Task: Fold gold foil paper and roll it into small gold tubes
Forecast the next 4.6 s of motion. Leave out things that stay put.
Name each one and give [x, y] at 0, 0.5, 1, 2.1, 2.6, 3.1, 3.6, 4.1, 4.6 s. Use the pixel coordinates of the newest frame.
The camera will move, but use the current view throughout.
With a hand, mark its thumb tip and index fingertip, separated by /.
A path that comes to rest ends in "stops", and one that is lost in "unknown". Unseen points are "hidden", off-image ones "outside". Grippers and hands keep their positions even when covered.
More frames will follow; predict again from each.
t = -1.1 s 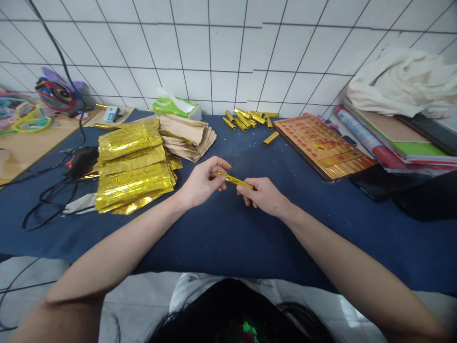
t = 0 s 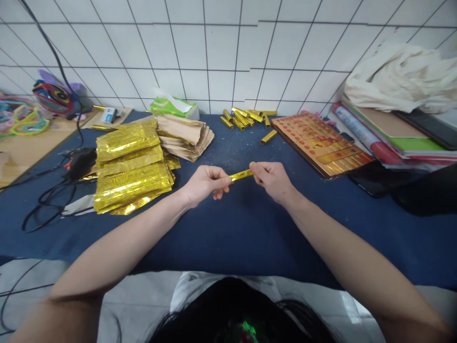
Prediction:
folded gold foil strip: [239, 176] [243, 173] [252, 178] [242, 178] [232, 198] [241, 183] [228, 173] [249, 191] [236, 172]
left hand: [237, 181]/[229, 186] [243, 184]/[236, 197] [249, 193]/[239, 205] [238, 190]/[226, 201] [246, 190]/[239, 205] [243, 187]/[233, 200] [223, 152]/[219, 155] [252, 170]/[247, 170] [236, 154]/[231, 157]
right hand: [250, 162]/[262, 182] [252, 165]/[261, 185] [238, 179]/[252, 197] [268, 151]/[265, 183] [240, 179]/[255, 197] [245, 172]/[261, 191] [237, 176]/[244, 197] [235, 178]/[245, 197] [239, 177]/[250, 195]

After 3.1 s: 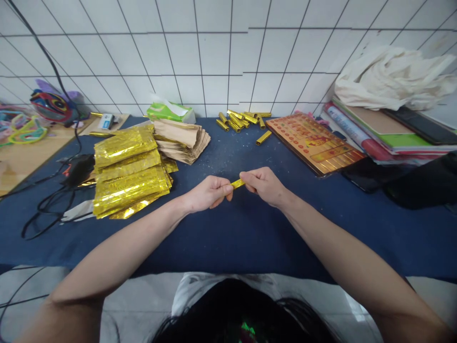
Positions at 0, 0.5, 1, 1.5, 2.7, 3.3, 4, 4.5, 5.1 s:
folded gold foil strip: [237, 184] [224, 174] [245, 191] [232, 173] [238, 177] [236, 177] [236, 177] [238, 184] [232, 165]
left hand: [239, 187]/[230, 200] [218, 154]/[215, 157] [247, 170]/[243, 171] [231, 155]/[227, 159] [237, 171]/[228, 181] [237, 166]/[224, 180] [237, 170]/[225, 180] [243, 176]/[230, 187] [225, 153]/[212, 164]
right hand: [240, 173]/[257, 191] [233, 177]/[240, 197] [231, 179]/[241, 198] [234, 178]/[247, 195] [238, 179]/[246, 194] [237, 182]/[244, 185] [236, 178]/[241, 191] [233, 185]/[240, 199] [242, 168]/[243, 185]

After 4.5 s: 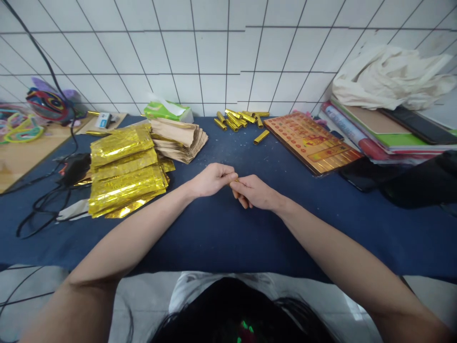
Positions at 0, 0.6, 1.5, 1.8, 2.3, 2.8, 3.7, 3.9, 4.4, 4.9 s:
folded gold foil strip: [235, 183] [229, 164] [236, 188] [236, 177] [238, 181] [235, 181] [234, 170] [235, 160] [228, 171] [232, 168]
left hand: [239, 175]/[226, 186] [222, 152]/[209, 163] [238, 192]/[233, 197] [232, 175]/[225, 184] [232, 179]/[228, 188] [233, 178]/[229, 186] [232, 163]/[224, 171] [236, 161]/[230, 173] [237, 160]/[222, 175] [225, 154]/[212, 172]
right hand: [230, 184]/[237, 198] [239, 167]/[240, 184] [235, 186]/[246, 196] [243, 174]/[253, 188] [241, 173]/[247, 186] [238, 181]/[249, 193] [243, 166]/[251, 183] [246, 162]/[249, 180] [239, 169]/[246, 188] [244, 164]/[251, 185]

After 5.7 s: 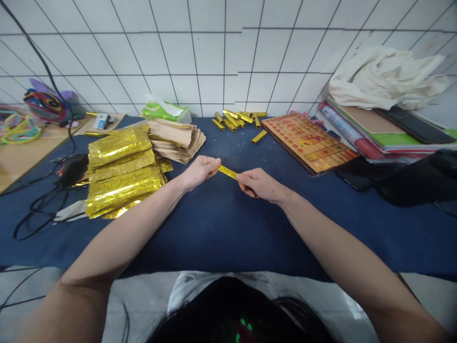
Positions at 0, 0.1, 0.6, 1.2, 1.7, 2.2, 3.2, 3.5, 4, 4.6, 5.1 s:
folded gold foil strip: [228, 172] [228, 172] [228, 172] [231, 179] [230, 175] [232, 178] [232, 179] [231, 182] [230, 176] [235, 186] [230, 179]
left hand: [226, 160]/[212, 175] [225, 159]/[211, 173] [223, 163]/[213, 174] [229, 174]/[224, 184] [227, 166]/[218, 181] [232, 175]/[228, 184] [231, 176]/[227, 182] [237, 186]/[232, 190] [227, 173]/[223, 184] [228, 176]/[220, 185] [226, 171]/[218, 180]
right hand: [234, 176]/[244, 191] [235, 175]/[245, 189] [234, 177]/[241, 181] [232, 180]/[240, 194] [233, 180]/[240, 184] [230, 178]/[239, 192] [233, 178]/[248, 190] [232, 177]/[245, 193] [237, 172]/[251, 187] [234, 175]/[241, 192] [233, 180]/[245, 194]

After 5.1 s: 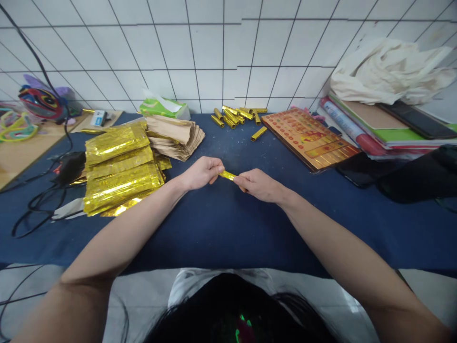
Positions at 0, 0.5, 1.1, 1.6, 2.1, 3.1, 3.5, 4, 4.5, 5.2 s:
folded gold foil strip: [229, 176] [240, 181] [231, 173] [241, 176] [248, 170] [235, 172] [226, 170] [230, 164] [231, 171] [232, 172]
left hand: [225, 168]/[218, 178] [237, 195]/[228, 197] [239, 170]/[232, 169] [236, 187]/[227, 193] [244, 183]/[240, 188] [230, 167]/[221, 174] [237, 166]/[231, 169] [223, 149]/[222, 161] [225, 164]/[225, 162] [227, 169]/[227, 162]
right hand: [232, 177]/[245, 192] [240, 162]/[256, 177] [232, 174]/[240, 190] [243, 161]/[257, 175] [232, 173]/[247, 189] [240, 163]/[249, 179] [236, 167]/[241, 183] [242, 164]/[247, 179] [236, 168]/[241, 182] [239, 164]/[243, 176]

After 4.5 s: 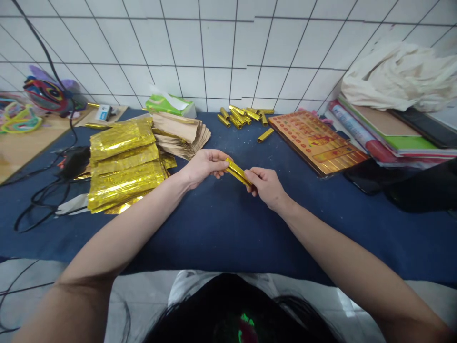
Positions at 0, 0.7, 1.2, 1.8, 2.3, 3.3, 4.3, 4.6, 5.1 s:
left hand: [232, 165]/[232, 163] [234, 171]/[234, 164] [231, 164]/[234, 156] [230, 160]/[234, 155] [230, 160]/[234, 154] [232, 165]/[241, 157] [226, 175]/[248, 163] [232, 173]/[246, 163] [244, 180]/[246, 171]
right hand: [243, 170]/[247, 184] [247, 166]/[249, 178] [254, 160]/[258, 161] [250, 169]/[254, 166] [252, 168]/[257, 165] [255, 162]/[256, 167] stops

